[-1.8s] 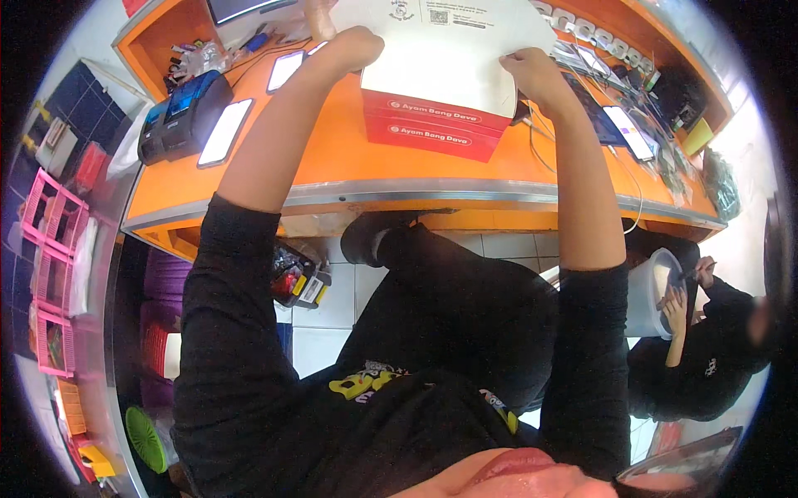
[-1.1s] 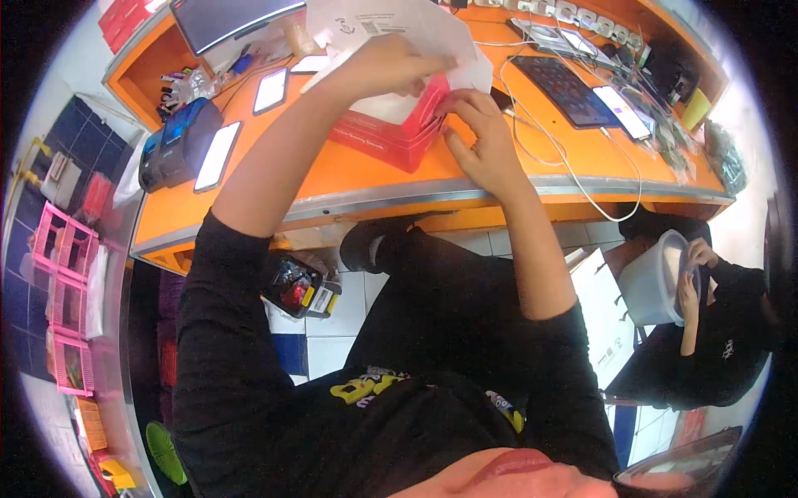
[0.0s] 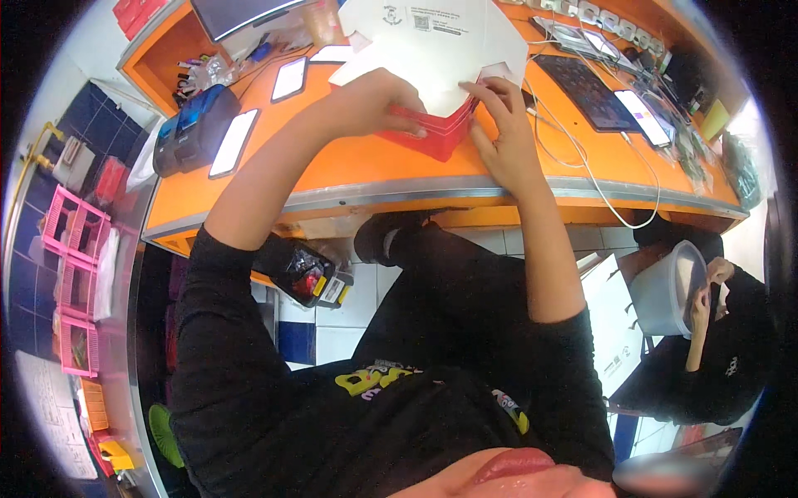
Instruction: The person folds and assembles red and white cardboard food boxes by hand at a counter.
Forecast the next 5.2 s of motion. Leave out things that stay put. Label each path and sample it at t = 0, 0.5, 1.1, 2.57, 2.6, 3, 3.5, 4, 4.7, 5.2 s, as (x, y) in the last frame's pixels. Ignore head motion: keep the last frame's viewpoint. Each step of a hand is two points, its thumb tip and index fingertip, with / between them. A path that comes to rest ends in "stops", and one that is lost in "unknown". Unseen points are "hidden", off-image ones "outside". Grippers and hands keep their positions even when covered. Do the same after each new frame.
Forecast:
stack of red and white food boxes: (430, 87) (470, 101) (478, 101) (395, 80) (393, 83) (400, 77) stops
red and white cardboard food box: (611, 324) (611, 324) (611, 324) (611, 324) (611, 324) (612, 322) (619, 323) (666, 348) (575, 296) (471, 289)
left hand: (422, 131)/(421, 115) (506, 42)/(504, 49) (527, 45)/(515, 14) (326, 156)/(342, 131) (324, 154)/(339, 130) (413, 286)/(419, 285) (458, 348)/(463, 340) (460, 345)/(463, 341) (461, 303)/(465, 299) (437, 322)/(433, 316)
right hand: (471, 121)/(472, 85) (521, 109)/(565, 60) (540, 114)/(573, 63) (610, 282)/(626, 290) (594, 280)/(617, 292) (568, 284)/(580, 292) (609, 304)/(611, 306) (676, 374)/(681, 367) (572, 297)/(582, 308) (483, 282)/(492, 263)

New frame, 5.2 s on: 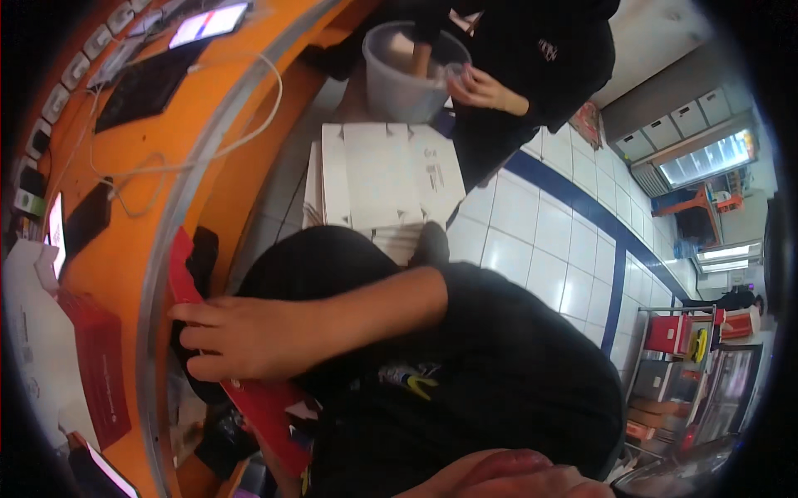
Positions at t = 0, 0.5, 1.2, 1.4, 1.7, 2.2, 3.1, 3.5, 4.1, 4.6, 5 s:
red and white cardboard food box: (243, 380) (266, 314) (221, 367) (218, 354) (219, 364) (228, 472) (210, 452) (211, 448) (202, 451) (254, 412) (263, 423)
left hand: (286, 387)/(280, 386) (294, 370)/(287, 369) (249, 427)/(243, 408) (242, 420)/(240, 417) (242, 432)/(230, 430) (251, 470)/(239, 465) (225, 439)/(217, 434) (224, 455)/(213, 448) (243, 443)/(221, 438) (324, 404)/(320, 400) (313, 399)/(314, 390)
right hand: (235, 372)/(213, 366) (357, 331)/(324, 301) (238, 417)/(219, 406) (245, 407)/(221, 397) (250, 421)/(245, 405) (263, 468)/(242, 471) (243, 450)/(223, 443) (250, 443)/(231, 443) (251, 443)/(238, 440) (220, 403)/(181, 359) (237, 422)/(202, 401)

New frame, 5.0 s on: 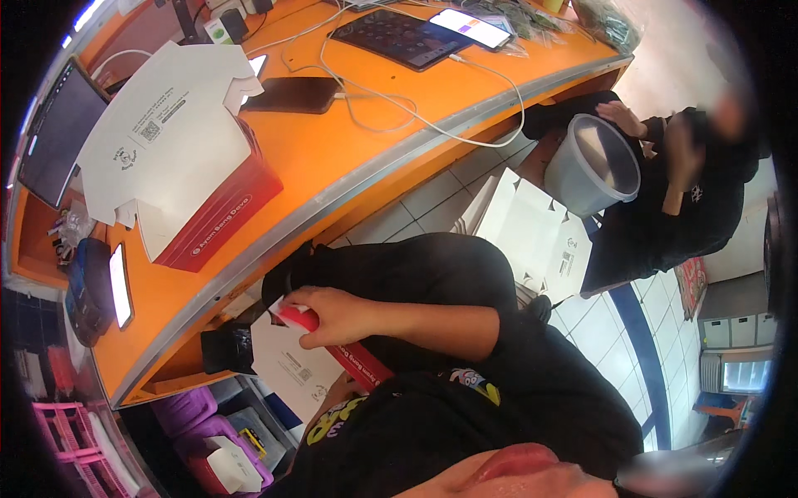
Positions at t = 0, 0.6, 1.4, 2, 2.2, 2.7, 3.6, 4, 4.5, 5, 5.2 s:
red and white cardboard food box: (314, 355) (273, 361) (309, 360) (282, 375) (280, 385) (274, 385) (271, 359) (267, 363) (289, 367) (240, 411) (238, 416)
left hand: (362, 368)/(363, 362) (245, 347)/(253, 329) (299, 395)/(303, 369) (237, 389)/(226, 370) (254, 398)/(246, 384) (259, 397)/(257, 389) (261, 374)/(218, 358) (251, 376)/(204, 360) (263, 371)/(241, 372) (207, 479)/(216, 452) (179, 445)/(206, 442)
right hand: (305, 337)/(286, 299) (297, 351)/(272, 335) (302, 330)/(292, 311) (274, 342)/(288, 332) (280, 374)/(279, 351) (283, 368)/(278, 357) (306, 302)/(297, 295) (293, 326)/(282, 295) (297, 335)/(308, 317) (277, 352)/(282, 357) (315, 480)/(330, 444)

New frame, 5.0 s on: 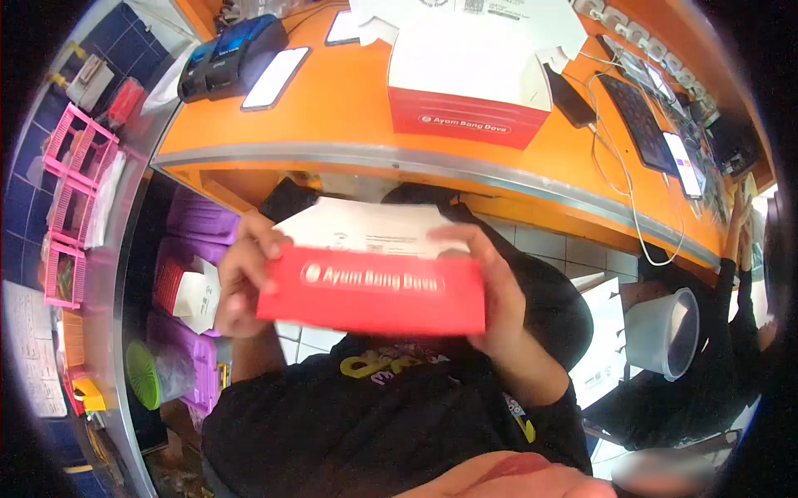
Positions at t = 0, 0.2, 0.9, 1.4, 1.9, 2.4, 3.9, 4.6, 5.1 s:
stack of red and white food boxes: (468, 68) (468, 68) (468, 68) (468, 68) (468, 72) (488, 62) (460, 77) (459, 61) (475, 64)
red and white cardboard food box: (372, 274) (380, 277) (472, 22) (485, 28) (457, 23) (466, 28) (460, 48) (459, 36) hidden
left hand: (240, 306)/(273, 287) (235, 247)/(256, 267) outside outside/(420, 1) (383, 3)/(372, 12) (450, 5)/(413, 5) (517, 52)/(492, 37) (441, 115)/(448, 92) (519, 53)/(504, 41)
right hand: (478, 256)/(454, 262) (463, 397)/(490, 369) (547, 44)/(544, 37) (558, 42)/(559, 26) (532, 32)/(531, 39) (515, 80)/(527, 82) (515, 95)/(537, 89) (506, 114)/(499, 65) (513, 118)/(571, 68)

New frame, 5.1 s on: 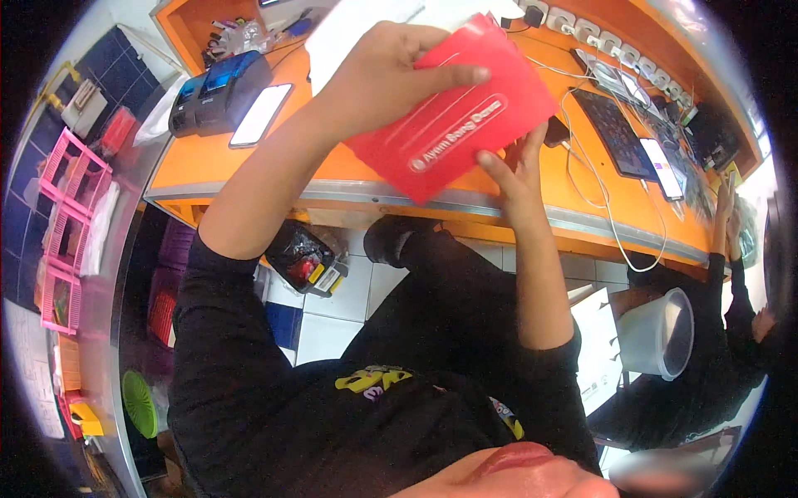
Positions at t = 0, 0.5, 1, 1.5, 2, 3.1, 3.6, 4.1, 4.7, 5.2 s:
stack of red and white food boxes: (436, 100) (557, 123) (584, 130) (465, 73) (368, 97) (367, 80) stops
red and white cardboard food box: (596, 349) (596, 349) (596, 349) (596, 349) (596, 349) (602, 360) (613, 352) (633, 336) (576, 298) (545, 292)
left hand: (475, 86)/(463, 74) (538, 185)/(533, 118) (536, 196)/(552, 149) (424, 170)/(443, 148) (321, 164)/(301, 154) (440, 340)/(439, 335) (447, 343)/(446, 333) (462, 343)/(467, 330) (488, 337)/(492, 333) (493, 323)/(490, 327)
right hand: (476, 148)/(532, 90) (617, 178)/(606, 142) (648, 201)/(627, 148) (655, 159)/(650, 130) (565, 290)/(588, 313) (589, 316)/(591, 322) (614, 338)/(609, 342) (614, 403)/(615, 389) (549, 350)/(567, 344) (517, 333)/(538, 316)

